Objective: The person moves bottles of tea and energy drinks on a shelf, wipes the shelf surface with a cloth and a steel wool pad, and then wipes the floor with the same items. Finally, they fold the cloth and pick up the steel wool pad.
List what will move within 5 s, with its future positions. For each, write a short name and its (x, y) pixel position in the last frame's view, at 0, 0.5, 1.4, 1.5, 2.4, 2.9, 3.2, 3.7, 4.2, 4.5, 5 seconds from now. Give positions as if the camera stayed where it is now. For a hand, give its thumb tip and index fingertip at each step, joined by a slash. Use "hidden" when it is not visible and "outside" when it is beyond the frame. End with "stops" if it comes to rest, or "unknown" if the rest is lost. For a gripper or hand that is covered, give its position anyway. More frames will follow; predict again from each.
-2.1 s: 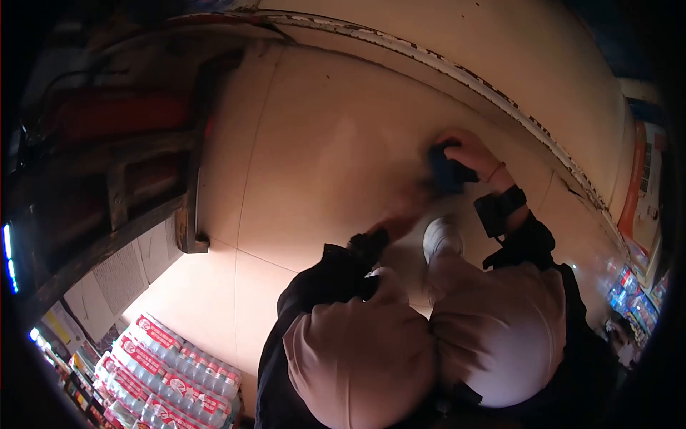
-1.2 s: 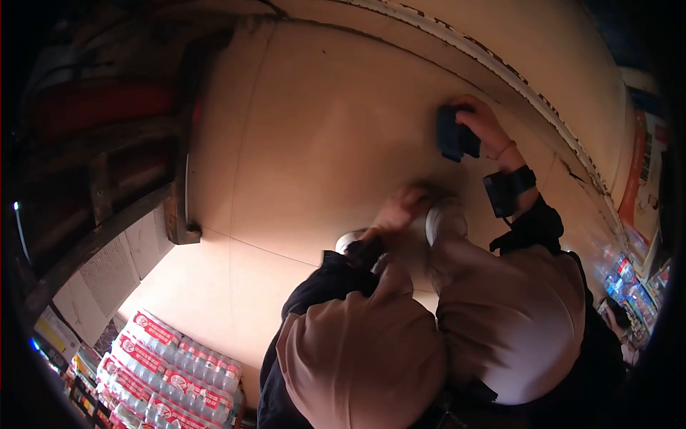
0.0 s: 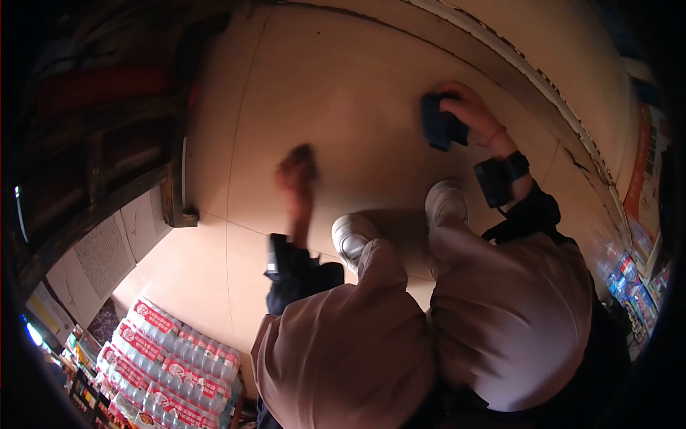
dark blue cloth: (442, 121) (442, 119) (375, 166) (352, 131) (300, 86) (284, 93) (280, 124) (325, 79) (417, 165) (405, 140) (361, 155)
steel wool pad: (301, 160) (289, 138) (270, 157) (262, 166) (246, 198) (246, 197) (240, 202) (251, 191) (318, 170) (359, 179) (330, 192)
left hand: (308, 173)/(309, 162) (275, 148)/(274, 130) (246, 164)/(262, 144) (239, 173)/(253, 155) (228, 205)/(235, 187) (226, 204)/(235, 186) (223, 209)/(231, 192) (231, 199)/(240, 183) (313, 182)/(302, 149) (383, 183)/(364, 154) (335, 181)/(329, 163)
right hand: (440, 105)/(435, 96) (442, 96)/(430, 90) (376, 186)/(370, 185) (353, 157)/(346, 155) (296, 105)/(290, 103) (288, 104)/(276, 103) (272, 152)/(268, 150) (331, 93)/(314, 85) (419, 160)/(403, 141) (418, 123)/(395, 101) (394, 144)/(377, 116)

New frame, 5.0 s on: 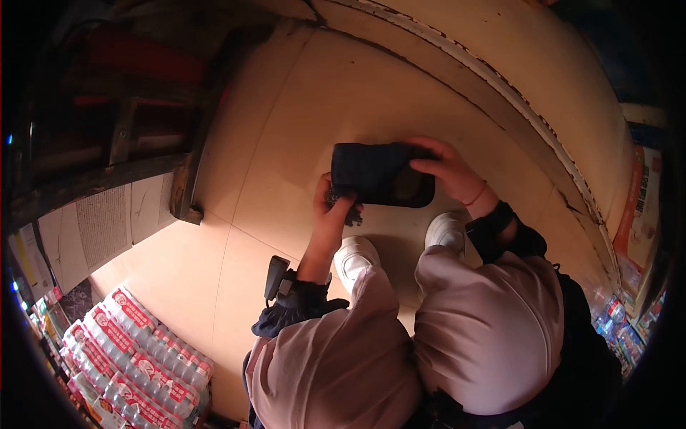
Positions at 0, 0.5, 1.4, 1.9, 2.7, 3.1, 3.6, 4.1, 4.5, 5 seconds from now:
dark blue cloth: (382, 175) (409, 176) (416, 170) (385, 180) (336, 128) (380, 197) (343, 131) (383, 198) (303, 156) (316, 186)
steel wool pad: (345, 208) (336, 201) (538, 76) (524, 81) stops
left hand: (355, 196)/(351, 179) (345, 194)/(339, 173) (388, 195)/(384, 168) (362, 187)/(353, 173) (341, 166)/(334, 134) (383, 239)/(380, 207) (342, 168)/(342, 139) (384, 239)/(384, 210) (301, 197)/(305, 167) (320, 223)/(318, 195)
right hand: (413, 168)/(400, 143) (431, 170)/(413, 154) (531, 85)/(545, 65) (461, 134)/(465, 107) (370, 166)/(344, 136) (415, 237)/(387, 207) (372, 177)/(350, 144) (412, 239)/(390, 211) (332, 191)/(307, 167) (352, 222)/(323, 197)

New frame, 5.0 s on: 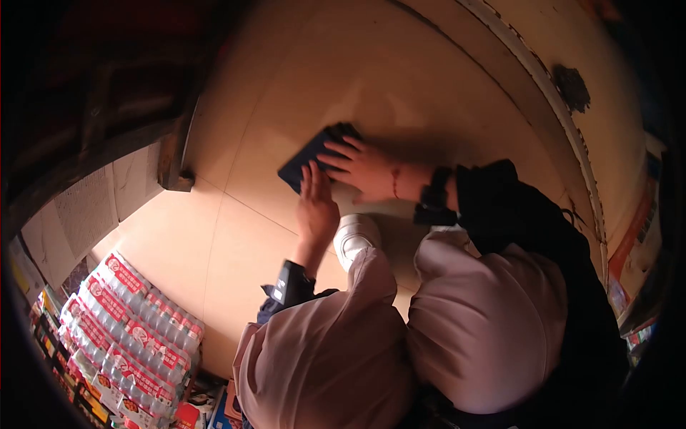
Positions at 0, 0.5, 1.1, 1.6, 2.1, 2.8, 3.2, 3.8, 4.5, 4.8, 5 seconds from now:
dark blue cloth: (318, 157) (295, 159) (252, 119) (361, 161) (270, 85) (310, 125) (354, 163) (331, 109) (375, 168) (378, 171) (386, 158)
left hand: (320, 198)/(320, 167) (304, 198)/(299, 169) (262, 157)/(257, 128) (367, 198)/(361, 170) (281, 120)/(271, 92) (323, 168)/(311, 134) (365, 205)/(356, 176) (333, 150)/(331, 120) (344, 176)/(335, 150) (349, 187)/(344, 172) (346, 184)/(347, 175)
right hand: (355, 200)/(326, 169) (324, 191)/(301, 168) (283, 151)/(263, 130) (391, 203)/(370, 174) (303, 119)/(278, 96) (345, 163)/(318, 138) (385, 208)/(364, 178) (362, 152)/(340, 122) (396, 154)/(391, 141) (411, 164)/(411, 153) (434, 159)/(438, 149)

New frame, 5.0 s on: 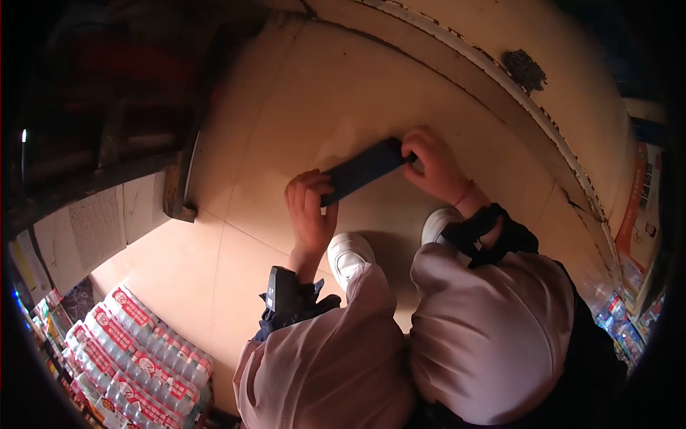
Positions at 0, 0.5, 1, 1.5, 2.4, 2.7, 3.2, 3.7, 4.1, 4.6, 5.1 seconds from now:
dark blue cloth: (362, 171) (368, 185) (371, 190) (374, 170) (377, 183) (328, 124) (317, 124) (356, 182) (356, 181) (356, 180) (349, 169)
left hand: (330, 200)/(329, 189) (336, 208)/(327, 186) (344, 237)/(339, 232) (332, 184)/(326, 180) (387, 233)/(369, 191) (341, 171)/(321, 137) (328, 172)/(311, 137) (296, 195)/(300, 184) (216, 142)/(222, 139) (225, 111)/(231, 100) (357, 203)/(354, 169)
right hand: (407, 166)/(408, 155) (397, 176)/(399, 162) (413, 195)/(409, 182) (400, 150)/(396, 136) (402, 220)/(384, 184) (354, 164)/(333, 123) (346, 162)/(323, 123) (382, 222)/(365, 182) (381, 221)/(365, 182) (381, 219)/(364, 181) (373, 207)/(356, 170)

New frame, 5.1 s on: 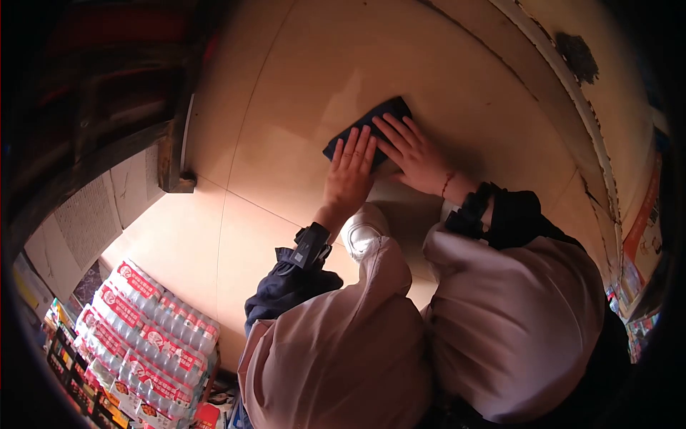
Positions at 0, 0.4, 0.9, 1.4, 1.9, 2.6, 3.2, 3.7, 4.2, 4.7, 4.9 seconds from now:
dark blue cloth: (368, 133) (301, 68) (344, 114) (350, 114) (281, 62) (367, 177) (275, 144) (338, 183) (302, 177) (219, 152) (261, 150)
left hand: (375, 172)/(373, 135) (322, 100)/(303, 63) (361, 158)/(344, 119) (376, 173)/(349, 125) (314, 102)/(276, 70) (392, 235)/(371, 196) (312, 184)/(277, 158) (373, 237)/(343, 201) (346, 213)/(307, 190) (250, 178)/(222, 161) (307, 188)/(266, 161)
right hand: (392, 177)/(376, 136) (333, 109)/(308, 65) (378, 159)/(351, 117) (382, 161)/(356, 118) (315, 100)/(286, 65) (404, 212)/(374, 181) (316, 174)/(278, 151) (374, 211)/(338, 188) (343, 204)/(306, 186) (249, 170)/(222, 157) (299, 168)/(263, 154)

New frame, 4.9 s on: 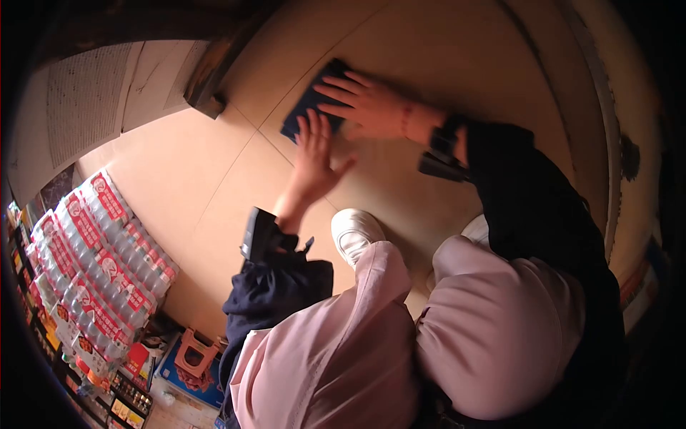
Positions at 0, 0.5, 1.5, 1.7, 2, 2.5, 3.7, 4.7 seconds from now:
dark blue cloth: (318, 102) (416, 162) (380, 91) (434, 173) (459, 195) (448, 194) (440, 181) (440, 181)
steel wool pad: (628, 158) (628, 158) (628, 158) (628, 158) (628, 158) (626, 156) (427, 135) (423, 147)
left hand: (353, 160)/(322, 116) (428, 225)/(417, 181) (385, 161)/(383, 114) (420, 238)/(428, 203) (428, 221)/(445, 199) (450, 214)/(470, 193) (414, 146)/(413, 132) (414, 154)/(412, 146)
right hand: (353, 137)/(323, 107) (436, 207)/(420, 168) (401, 139)/(380, 98) (450, 213)/(437, 179) (544, 187)/(545, 164) (635, 159)/(636, 146) (439, 145)/(435, 129) (437, 148)/(435, 144)

